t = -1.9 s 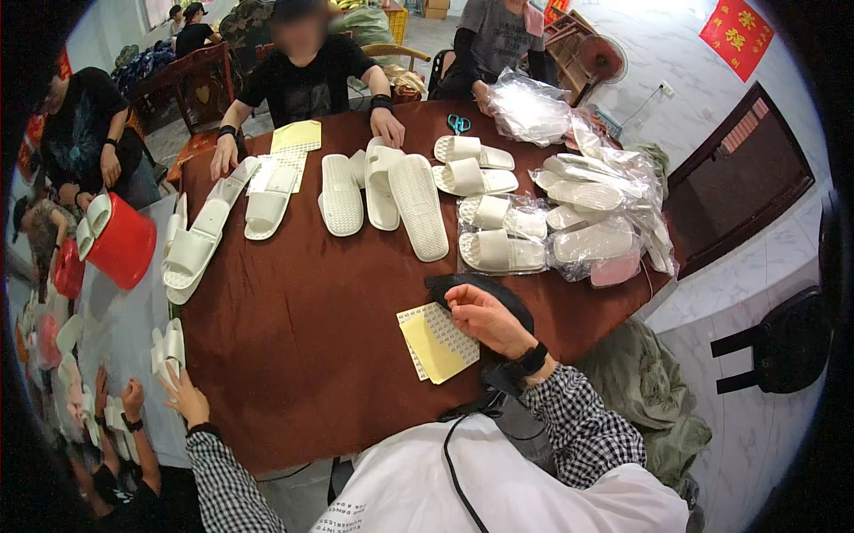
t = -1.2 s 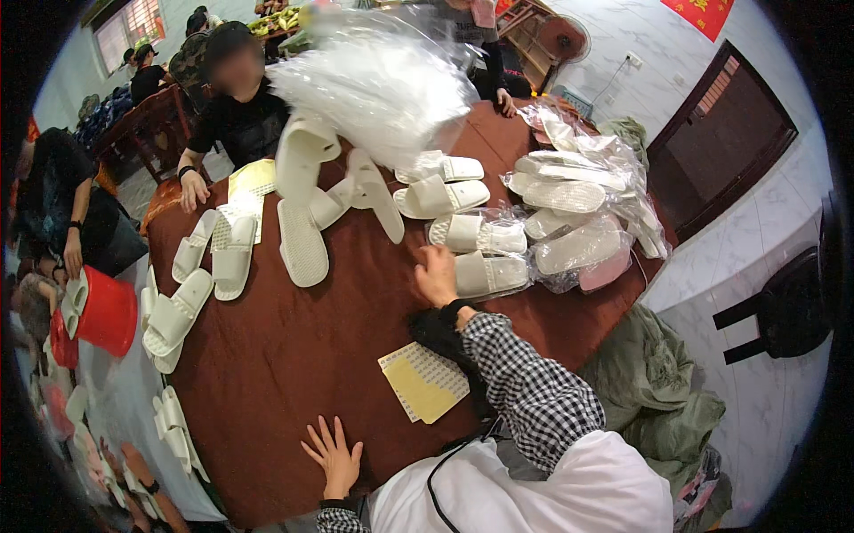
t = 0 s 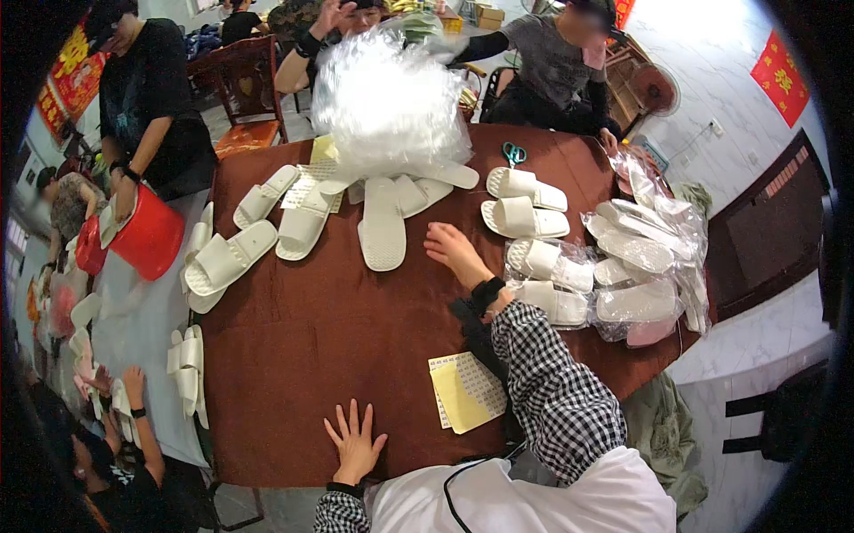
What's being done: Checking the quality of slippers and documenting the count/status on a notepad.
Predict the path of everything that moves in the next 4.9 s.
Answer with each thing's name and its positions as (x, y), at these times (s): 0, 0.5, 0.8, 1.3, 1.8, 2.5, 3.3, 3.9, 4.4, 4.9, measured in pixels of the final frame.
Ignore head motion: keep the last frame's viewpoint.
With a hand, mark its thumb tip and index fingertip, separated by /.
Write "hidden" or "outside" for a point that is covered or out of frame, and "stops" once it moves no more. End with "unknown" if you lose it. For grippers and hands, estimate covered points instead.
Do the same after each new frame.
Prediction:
white slide slipper: (382, 224) (378, 224) (350, 355) (359, 427) (343, 409) (330, 384) (364, 427) (367, 422) (385, 397) (385, 395)
white slide slipper: (419, 196) (419, 196) (419, 196) (315, 385) (316, 467) (300, 459) (313, 402) (321, 410) (348, 422) (346, 415)
right hand: (433, 224)/(429, 225) (376, 260)/(396, 237) (399, 350)/(369, 336) (398, 424)/(373, 397) (376, 416)/(373, 380) (369, 398)/(375, 382) (387, 417)/(373, 389) (385, 415)/(366, 384) (404, 387)/(392, 363) (459, 396)/(457, 394)

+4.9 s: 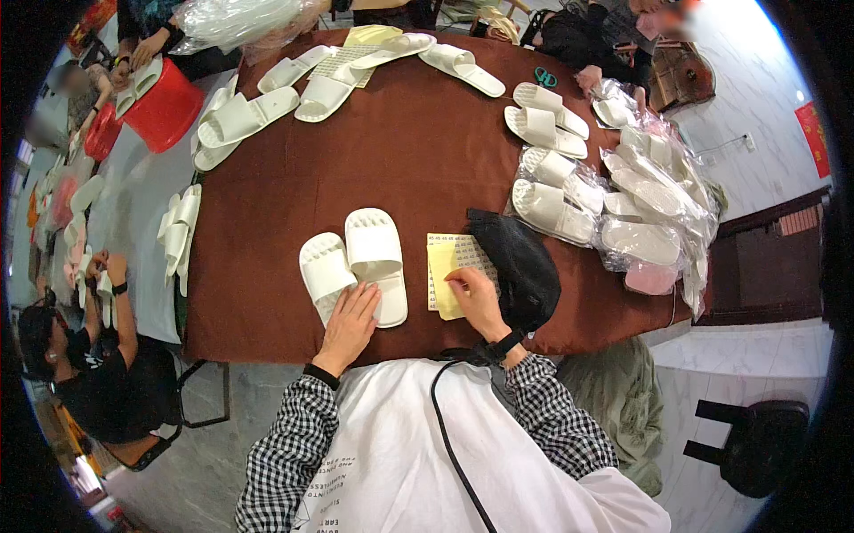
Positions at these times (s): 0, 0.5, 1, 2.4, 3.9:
left hand: (374, 319)/(378, 293) (364, 328)/(372, 305) (360, 328)/(371, 305) (422, 322)/(442, 301) (431, 327)/(447, 302)
right hand: (453, 282)/(451, 280) (379, 297)/(380, 292) (381, 306)/(384, 295) (449, 293)/(452, 291) (471, 276)/(467, 273)

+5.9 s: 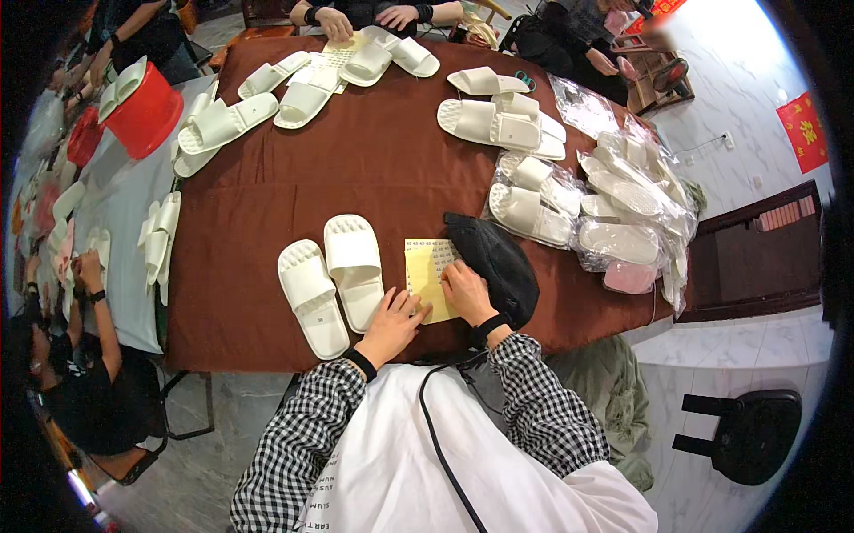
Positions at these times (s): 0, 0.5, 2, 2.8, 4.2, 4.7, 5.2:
left hand: (415, 331)/(430, 305) (392, 330)/(400, 309) (327, 347)/(323, 324) (335, 322)/(327, 309) (333, 331)/(320, 311) (326, 343)/(317, 322) (320, 348)/(313, 320)
right hand: (445, 280)/(449, 276) (406, 291)/(410, 285) (328, 313)/(330, 307) (333, 292)/(334, 285) (324, 297)/(323, 288) (495, 285)/(491, 279) (485, 284)/(499, 258)

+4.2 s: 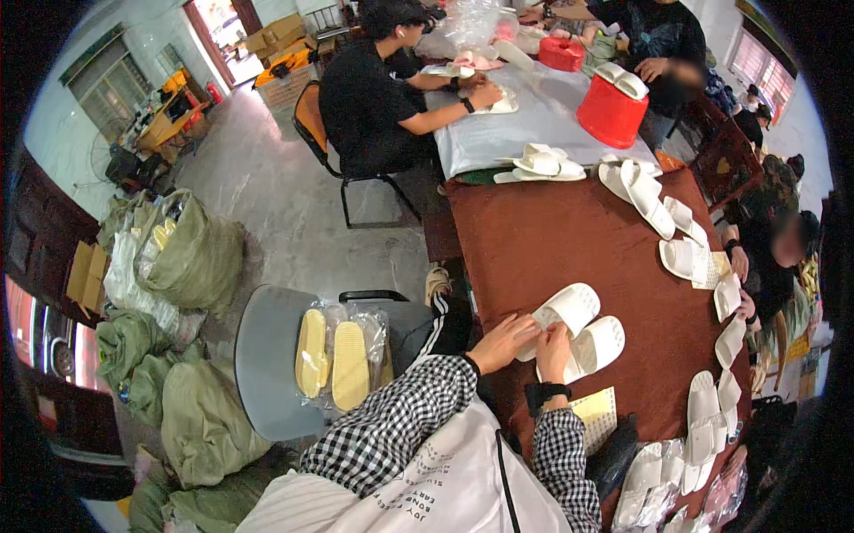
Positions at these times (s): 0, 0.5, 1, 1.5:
left hand: (519, 344)/(536, 329) (509, 340)/(529, 328) (500, 335)/(528, 324) (532, 346)/(547, 333)
right hand: (546, 331)/(552, 328) (598, 469)/(603, 464) (579, 467)/(606, 470) (582, 472)/(611, 460)

